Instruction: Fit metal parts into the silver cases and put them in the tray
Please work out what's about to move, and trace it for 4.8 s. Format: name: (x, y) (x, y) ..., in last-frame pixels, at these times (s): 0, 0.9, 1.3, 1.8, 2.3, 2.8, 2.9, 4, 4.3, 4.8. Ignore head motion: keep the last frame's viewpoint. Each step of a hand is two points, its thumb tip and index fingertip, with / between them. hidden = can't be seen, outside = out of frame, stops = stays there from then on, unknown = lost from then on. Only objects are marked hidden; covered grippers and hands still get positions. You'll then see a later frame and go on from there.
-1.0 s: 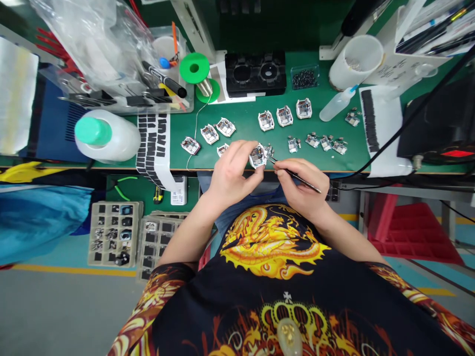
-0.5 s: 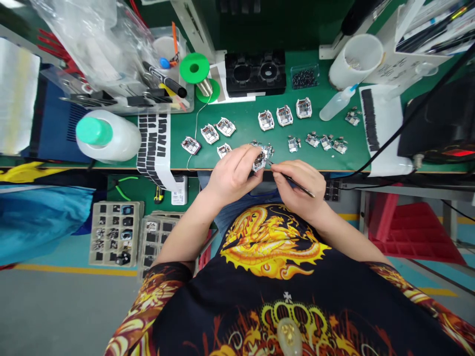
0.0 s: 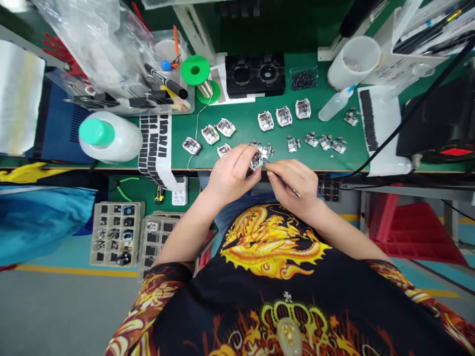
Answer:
metal tweezers: (284, 181) (280, 182) (282, 181) (284, 179) (295, 171) (303, 169) (309, 170) (297, 173) stops
silver case: (256, 160) (256, 154) (257, 155) (251, 143) (248, 124) hidden hidden (244, 123) stops
silver case: (266, 121) (266, 121) (266, 121) (266, 121) (266, 121) (266, 120) (265, 124) (260, 154) stops
left hand: (257, 166)/(260, 150) (256, 162)/(256, 145) (257, 163)/(257, 145) (254, 150)/(252, 134) (261, 128)/(255, 106) (269, 129)/(266, 115) (266, 135)/(268, 119) (263, 163)/(263, 144) stops
right hand: (271, 175)/(263, 170) (271, 177)/(263, 169) (272, 176)/(263, 168) (275, 176)/(266, 167) (287, 169)/(278, 162) (293, 167)/(286, 160) (297, 166)/(290, 159) (282, 170)/(276, 166) stops

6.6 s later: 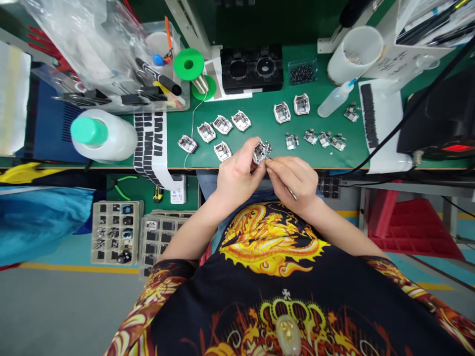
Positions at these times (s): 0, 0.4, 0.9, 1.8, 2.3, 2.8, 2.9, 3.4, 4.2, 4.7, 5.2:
metal tweezers: (281, 179) (278, 178) (281, 179) (316, 166) (324, 163) (324, 166) (318, 167) (310, 171) (310, 172) (310, 176) (301, 175)
silver case: (260, 152) (259, 151) (258, 150) (260, 116) stops
silver case: (281, 112) (281, 112) (281, 112) (281, 112) (281, 113) (277, 142) (274, 145) (270, 148) (272, 149) stops
left hand: (259, 162)/(260, 142) (260, 161)/(259, 139) (262, 160)/(259, 139) (264, 125)/(264, 103) (284, 122)/(283, 108) (277, 154)/(282, 131) (275, 157)/(280, 135) (270, 161)/(277, 136) (272, 161)/(276, 138) stops
right hand: (270, 174)/(261, 165) (271, 176)/(259, 167) (274, 175)/(264, 165) (305, 162)/(301, 152) (313, 159)/(310, 149) (306, 163)/(305, 155) (301, 164)/(298, 157) (294, 166)/(289, 161) (294, 167)/(289, 162) (292, 169)/(287, 164) (287, 169)/(281, 163)

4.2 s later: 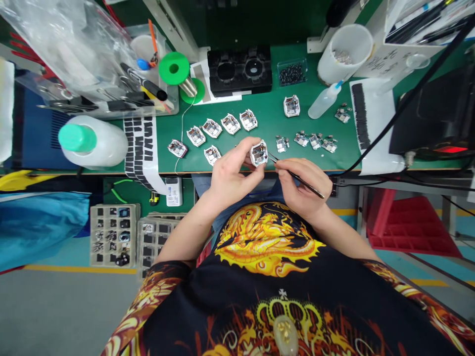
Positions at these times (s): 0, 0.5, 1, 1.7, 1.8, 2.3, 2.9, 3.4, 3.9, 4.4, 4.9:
metal tweezers: (296, 177) (296, 181) (288, 180) (285, 177) (292, 174) (279, 176) (288, 170) (279, 178) (277, 177) (297, 178) (306, 171)
silver case: (259, 153) (259, 155) (260, 156) (259, 152) (258, 150) (259, 151) (254, 146) (258, 147) (256, 147) (250, 145) (268, 120)
left hand: (260, 166)/(262, 143) (261, 169)/(264, 145) (261, 166)/(264, 145) (261, 162)/(261, 141) (263, 162)/(260, 139) (261, 160)/(259, 139) (262, 156)/(252, 132) (262, 157)/(254, 136) (261, 157)/(253, 129) (259, 154)/(251, 128) (274, 128)/(273, 107)
right hand: (281, 172)/(275, 167) (279, 174)/(273, 169) (275, 174)/(268, 168) (272, 172)/(265, 164) (277, 169)/(270, 163) (270, 171)/(262, 162) (275, 167)/(268, 160) (270, 170)/(263, 161) (270, 173)/(259, 165) (285, 173)/(278, 163) (296, 171)/(292, 161)

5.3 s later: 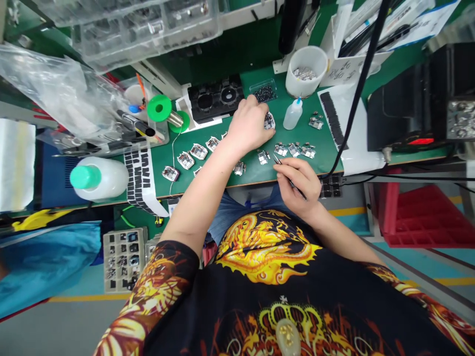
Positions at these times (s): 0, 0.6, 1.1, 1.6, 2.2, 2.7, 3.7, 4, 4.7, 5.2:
metal tweezers: (289, 178) (294, 180) (264, 194) (261, 197) (258, 203) (258, 203) (261, 200) (257, 199) stops
silver case: (269, 122) (241, 150) (230, 175) (229, 179) (229, 177) (229, 178) (228, 180) (231, 176) (232, 173) (226, 174)
left hand: (269, 131)/(268, 118) (245, 162)/(245, 139) (235, 187)/(232, 166) (236, 189)/(231, 169) (237, 188)/(228, 166) (238, 188)/(228, 167) (241, 190)/(226, 168) (241, 186)/(228, 167) (240, 181)/(228, 163) (238, 185)/(222, 164)
right hand: (281, 176)/(274, 168) (281, 177)/(274, 171) (251, 192)/(243, 188) (249, 195)/(241, 192) (249, 200)/(237, 195) (249, 201)/(237, 196) (248, 195)/(239, 191) (247, 194)/(238, 190) (248, 195)/(233, 189) (248, 199)/(234, 194)

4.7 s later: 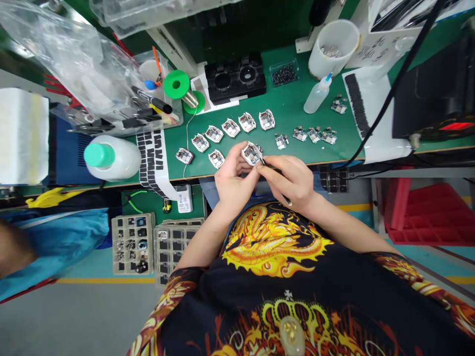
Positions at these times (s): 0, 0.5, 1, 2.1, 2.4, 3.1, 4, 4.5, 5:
metal tweezers: (275, 182) (278, 180) (284, 175) (288, 168) (289, 168) (289, 169) (278, 185) (278, 181) (278, 177)
right hand: (268, 177)/(256, 168) (270, 181)/(259, 173) (267, 174)/(260, 168) (271, 168)/(265, 163) (271, 168)/(266, 163) (272, 169)/(267, 165) (264, 179)/(255, 173) (267, 177)/(258, 170) (272, 178)/(259, 173)

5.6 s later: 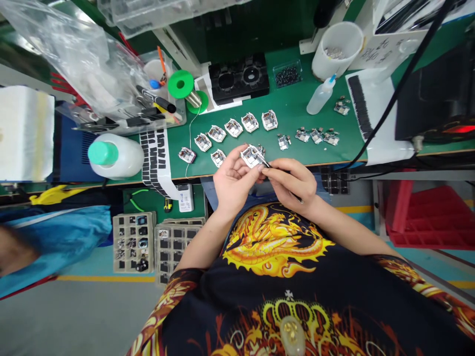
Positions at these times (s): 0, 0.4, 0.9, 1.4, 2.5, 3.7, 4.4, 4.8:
metal tweezers: (280, 178) (285, 176) (281, 177) (287, 174) (279, 186) (280, 186) (267, 183) (273, 183)
left hand: (263, 167)/(249, 146) (265, 167)/(249, 145) (265, 170)/(252, 148) (272, 171)/(258, 149) (265, 174)/(256, 150) (259, 170)/(253, 146) (255, 166)/(246, 144) (254, 167)/(247, 143)
right hand: (272, 179)/(262, 172) (274, 176)/(265, 168) (272, 176)/(261, 171) (277, 173)/(269, 167) (270, 184)/(258, 180) (269, 185)/(260, 179) (262, 183)/(253, 177) (266, 182)/(256, 175)

